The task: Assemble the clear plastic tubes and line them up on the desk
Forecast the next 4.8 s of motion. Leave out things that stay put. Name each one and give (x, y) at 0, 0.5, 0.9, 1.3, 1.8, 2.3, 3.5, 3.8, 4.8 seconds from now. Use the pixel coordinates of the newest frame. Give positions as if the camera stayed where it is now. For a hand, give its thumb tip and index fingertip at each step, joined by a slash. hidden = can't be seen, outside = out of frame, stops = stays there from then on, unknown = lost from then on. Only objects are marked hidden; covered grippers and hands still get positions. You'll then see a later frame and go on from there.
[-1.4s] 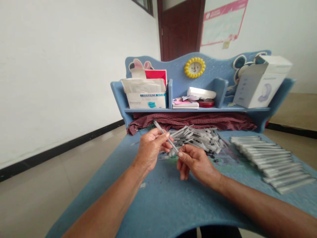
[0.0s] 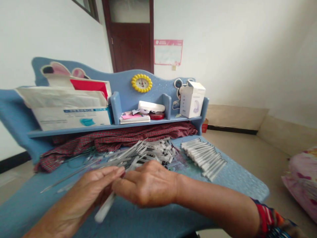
clear pen cap: outside outside outside outside outside hidden (136, 194) (142, 195) hidden
right hand: (124, 188)/(123, 189) (192, 138)/(191, 139) (188, 145)/(188, 142) (191, 142)/(190, 143) (130, 210)/(136, 213) outside (143, 198)/(145, 193) (141, 179)/(144, 178) (127, 189)/(132, 195)

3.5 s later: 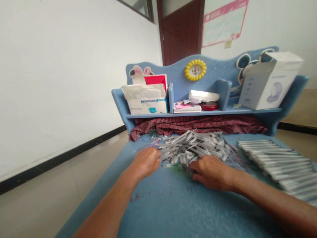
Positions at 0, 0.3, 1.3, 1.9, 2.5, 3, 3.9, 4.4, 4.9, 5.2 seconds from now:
clear plastic pen tube: hidden hidden (149, 141) (160, 144) (159, 141) (161, 143) (162, 143) (165, 140) (167, 142) (167, 142)
thin pen refill: hidden hidden (172, 157) (179, 168) hidden hidden hidden hidden hidden hidden
left hand: (159, 161)/(158, 167) (162, 154)/(160, 158) (149, 136)/(149, 137) (163, 141)/(162, 144) (155, 140)/(158, 139) (161, 141)/(163, 142) (165, 142)/(165, 142) (166, 141)/(170, 141) (168, 143)/(171, 142) (170, 144)/(173, 143)
right hand: (195, 177)/(196, 174) (194, 161)/(195, 161) (183, 165)/(187, 172) (180, 172)/(185, 177) (198, 175)/(196, 172) (182, 167)/(184, 165) (184, 172)/(185, 173) unknown

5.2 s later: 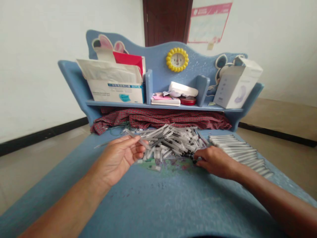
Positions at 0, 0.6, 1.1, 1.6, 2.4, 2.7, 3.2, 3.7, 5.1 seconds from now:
clear plastic pen tube: (137, 139) (137, 144) (138, 145) (139, 144) stops
small black pen tip: (195, 161) (154, 161) (154, 158) (154, 159) (153, 159) (153, 160) (153, 161) hidden hidden
left hand: (141, 141)/(144, 139) (143, 144)/(143, 144) (144, 145)/(143, 145) (147, 147)/(145, 147) stops
right hand: (199, 162)/(197, 162) (159, 165)/(161, 170) (157, 162)/(158, 168) (157, 162)/(159, 168) (154, 158)/(156, 168) (154, 157)/(156, 166) (151, 162)/(155, 169) (153, 159)/(153, 164) (153, 159)/(157, 164)

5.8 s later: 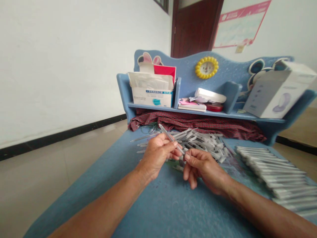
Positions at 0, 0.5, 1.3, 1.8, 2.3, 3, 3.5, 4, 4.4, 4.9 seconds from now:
clear plastic pen tube: (172, 139) (174, 140) (166, 135) (170, 144) (173, 154) (175, 159) (174, 157) (188, 153) (189, 153) (190, 156)
left hand: (179, 143)/(177, 142) (181, 143)/(178, 142) (170, 131)/(171, 135) (177, 138)/(178, 141) (181, 148)/(184, 146) (190, 161)/(189, 158) (188, 158)/(187, 154) (191, 153)/(192, 161) (192, 154)/(192, 164) (192, 158)/(191, 170)
right hand: (184, 155)/(186, 163) (188, 155)/(186, 165) (198, 150)/(200, 155) (215, 156)/(212, 158) (220, 163)/(217, 159) (190, 167)/(189, 168) (191, 165)/(186, 162) (201, 145)/(199, 142) (198, 150)/(197, 149) (198, 154)/(198, 156)

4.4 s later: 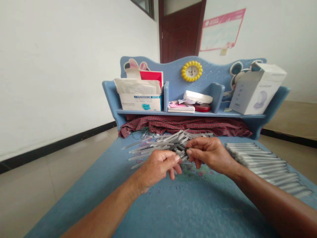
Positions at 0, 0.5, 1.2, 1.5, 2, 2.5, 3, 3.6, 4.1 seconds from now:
clear plastic pen tube: (178, 156) (180, 160) (179, 160) (160, 157) (160, 154) (160, 151) (174, 153) (176, 162) (180, 166)
clear pen cap: hidden hidden hidden (174, 172) (174, 172) (173, 170) (185, 149) (181, 159) (184, 164)
left hand: (181, 157)/(183, 167) (182, 161)/(182, 174) (178, 158)/(179, 167) (168, 147)/(171, 148) (164, 146)/(166, 145) (163, 144)/(164, 143) (173, 157)/(173, 167) (175, 164)/(172, 178) (178, 168)/(173, 181)
right hand: (186, 153)/(186, 151) (186, 157)/(188, 159) (187, 155)/(189, 157) (183, 168)/(185, 171) (185, 167)/(189, 169) (176, 173)/(179, 173) (183, 153)/(189, 150) (185, 161)/(187, 163) (185, 165)/(189, 167)

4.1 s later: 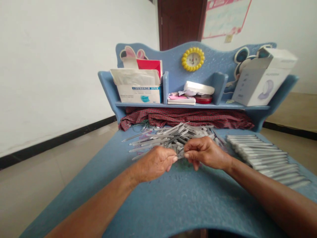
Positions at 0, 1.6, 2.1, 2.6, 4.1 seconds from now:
clear plastic pen tube: (178, 157) (236, 123) (241, 132) (239, 131) hidden
right hand: (184, 156)/(188, 158) (245, 126)/(239, 127) (255, 133)/(247, 135) (247, 125)/(241, 125) (176, 137)/(177, 136)

